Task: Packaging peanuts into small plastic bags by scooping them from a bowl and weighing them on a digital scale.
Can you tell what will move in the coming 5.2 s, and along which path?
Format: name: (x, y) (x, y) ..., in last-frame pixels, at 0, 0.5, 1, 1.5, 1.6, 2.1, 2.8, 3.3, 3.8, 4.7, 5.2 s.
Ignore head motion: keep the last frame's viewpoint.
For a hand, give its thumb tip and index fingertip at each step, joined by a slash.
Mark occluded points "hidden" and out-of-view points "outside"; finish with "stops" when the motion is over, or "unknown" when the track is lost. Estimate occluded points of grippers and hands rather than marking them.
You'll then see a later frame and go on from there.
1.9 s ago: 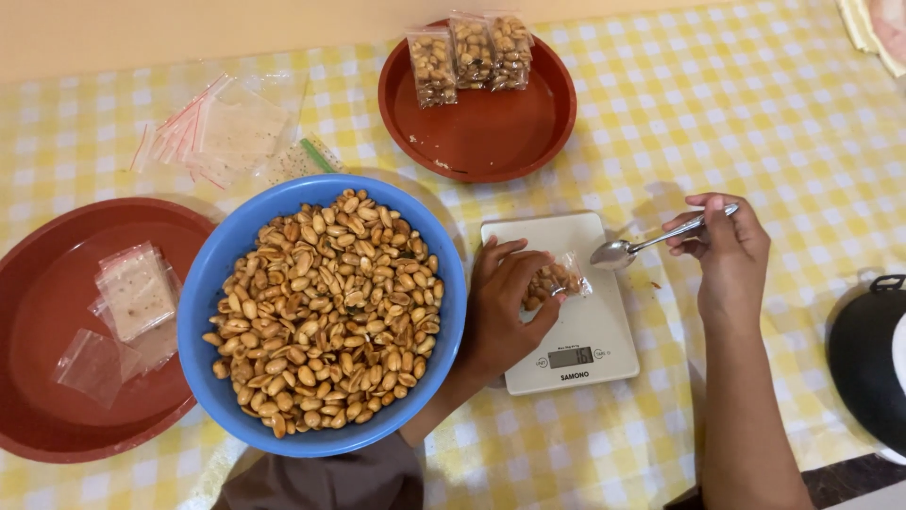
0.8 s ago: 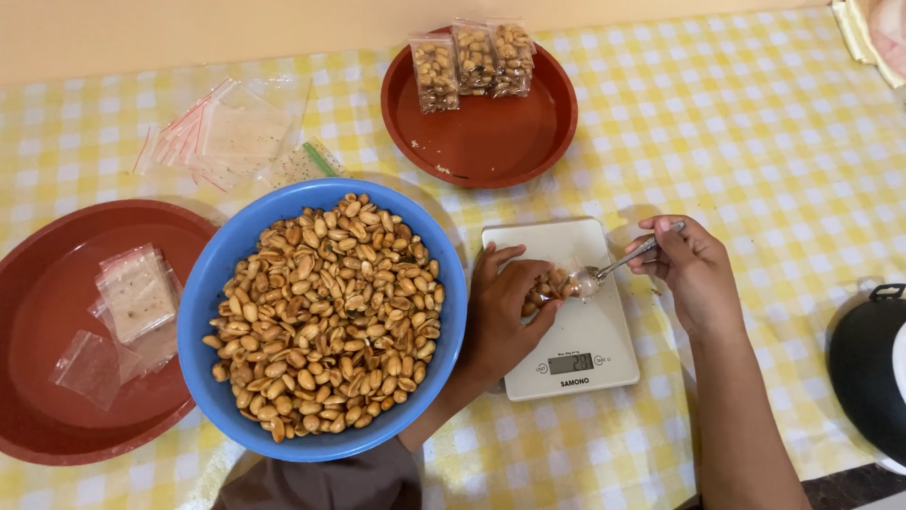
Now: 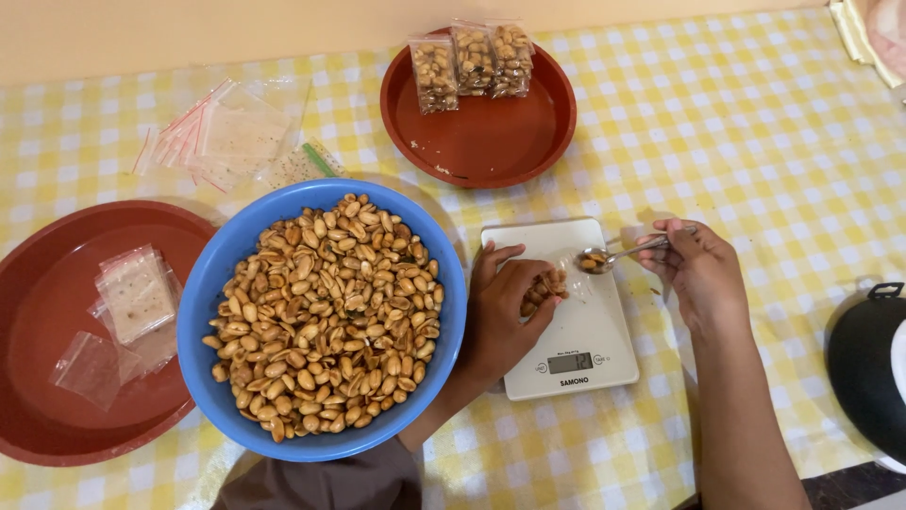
metal spoon: (631, 251) (597, 251) (664, 250) (638, 260) (632, 261) (622, 264) (615, 262) (627, 262) (630, 267) (651, 258) (663, 250)
right hand: (674, 221)/(657, 227) (672, 227)/(640, 229) (732, 225)/(706, 238) (698, 231)/(675, 247) (690, 233)/(666, 248) (677, 237)/(655, 250) (670, 239)/(648, 249) (681, 238)/(663, 249) (682, 236)/(660, 253) (709, 234)/(689, 248) (729, 233)/(705, 243)

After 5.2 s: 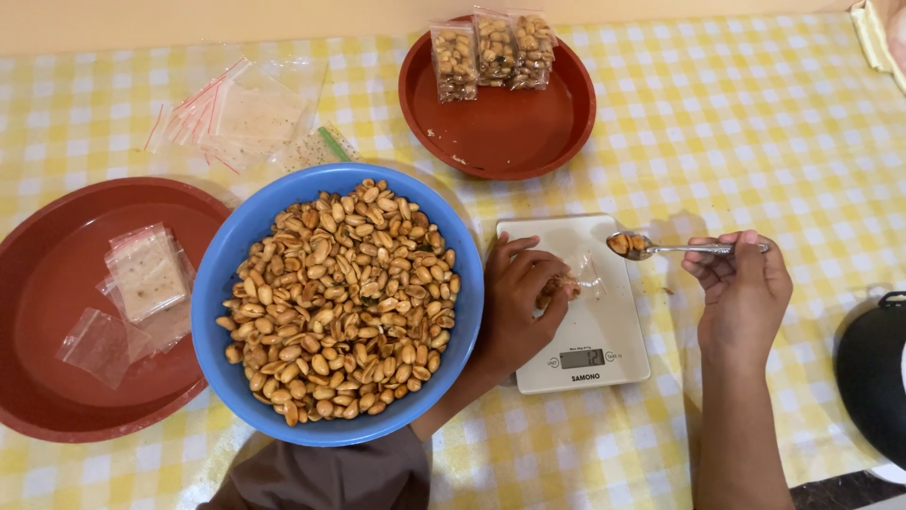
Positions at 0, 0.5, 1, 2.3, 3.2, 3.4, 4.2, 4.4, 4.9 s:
metal spoon: (681, 248) (682, 247) (564, 280) (666, 254) (630, 258) (624, 265) (644, 253) (663, 248) (665, 242)
right hand: (750, 234)/(725, 242) (753, 235)/(727, 244) (635, 266)/(606, 270) (728, 219)/(700, 238) (683, 227)/(660, 242) (676, 230)/(653, 245) (702, 224)/(680, 240) (723, 222)/(699, 236) (740, 223)/(713, 234)

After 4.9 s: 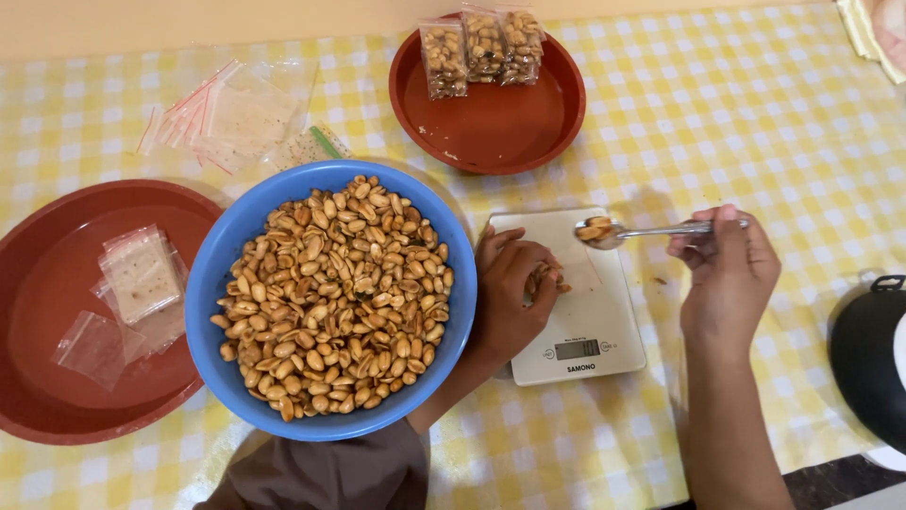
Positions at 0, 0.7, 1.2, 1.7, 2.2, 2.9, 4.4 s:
metal spoon: (654, 231) (381, 350) (390, 356) stops
left hand: (547, 274)/(549, 273) (547, 271)/(551, 275) (548, 278)/(544, 268) (556, 282)/(550, 254) (569, 279)/(553, 235) (560, 270)/(558, 267) (552, 268)/(553, 273)
right hand: (726, 209)/(700, 221) (403, 422)/(389, 395) (522, 298)/(526, 249) (581, 271)/(590, 262) (569, 272)/(572, 238) (581, 272)/(573, 257) (568, 276)/(567, 264)

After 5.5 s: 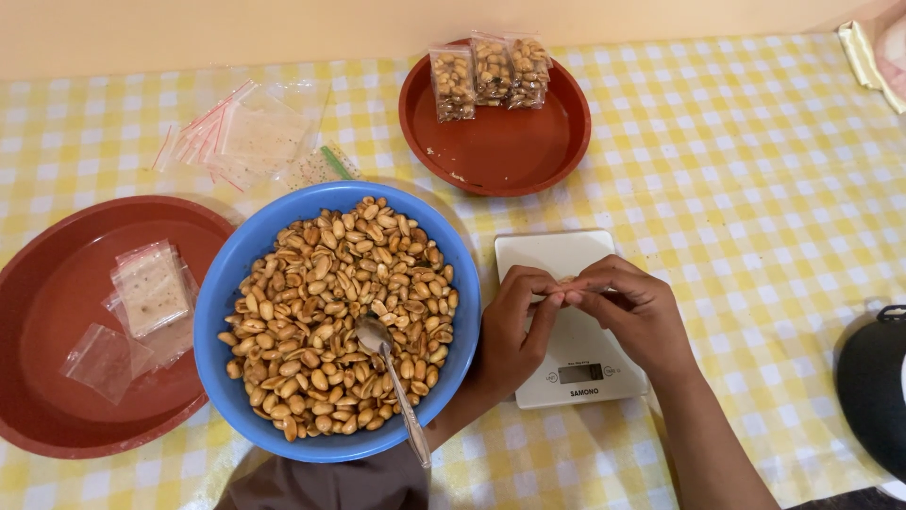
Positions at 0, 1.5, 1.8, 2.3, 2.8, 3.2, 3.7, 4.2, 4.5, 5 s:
small zip bag of peanuts: (561, 289) (564, 286) (571, 285) (578, 284) (574, 286) (574, 284) (576, 296) stops
left hand: (554, 292)/(556, 293) (553, 291)/(547, 266) (570, 302)/(549, 256) (576, 301)/(574, 277) (566, 296)/(561, 268) (569, 299)/(561, 286) (567, 303)/(559, 265) (565, 297)/(553, 263) (561, 299)/(554, 265) (567, 299)/(563, 291)
right hand: (568, 295)/(562, 286) (576, 304)/(581, 287) (582, 298)/(582, 274) (580, 304)/(578, 285) (580, 296)/(574, 283) (583, 297)/(580, 275) (577, 299)/(573, 286) (582, 289)/(580, 261) (573, 297)/(575, 256) (574, 298)/(581, 262)

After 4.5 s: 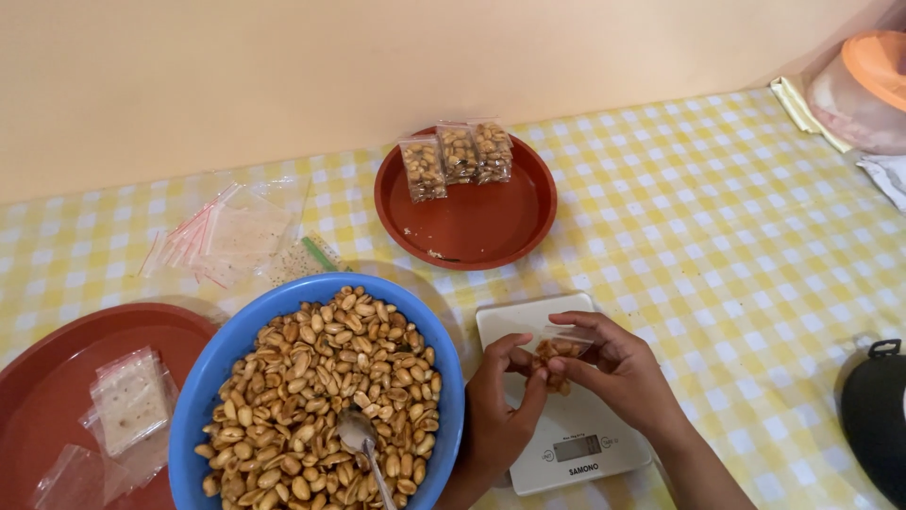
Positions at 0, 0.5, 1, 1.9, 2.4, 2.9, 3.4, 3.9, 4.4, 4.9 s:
small zip bag of peanuts: (558, 358) (560, 361) (555, 364) (552, 357) (548, 359) (550, 365) (557, 347) (547, 343) stops
left hand: (540, 370)/(529, 335) (545, 371)/(540, 362) (546, 376)/(540, 344) (540, 366)/(532, 340) (538, 364)/(527, 339) (538, 363)/(527, 336) (551, 370)/(530, 325) (543, 367)/(520, 327) stops
right hand: (555, 364)/(551, 322) (556, 365)/(558, 327) (556, 364)/(552, 336) (571, 349)/(568, 322) (560, 362)/(561, 304) (558, 362)/(563, 310) (571, 350)/(584, 289) (555, 372)/(559, 312) (570, 357)/(570, 305) (559, 367)/(565, 317)

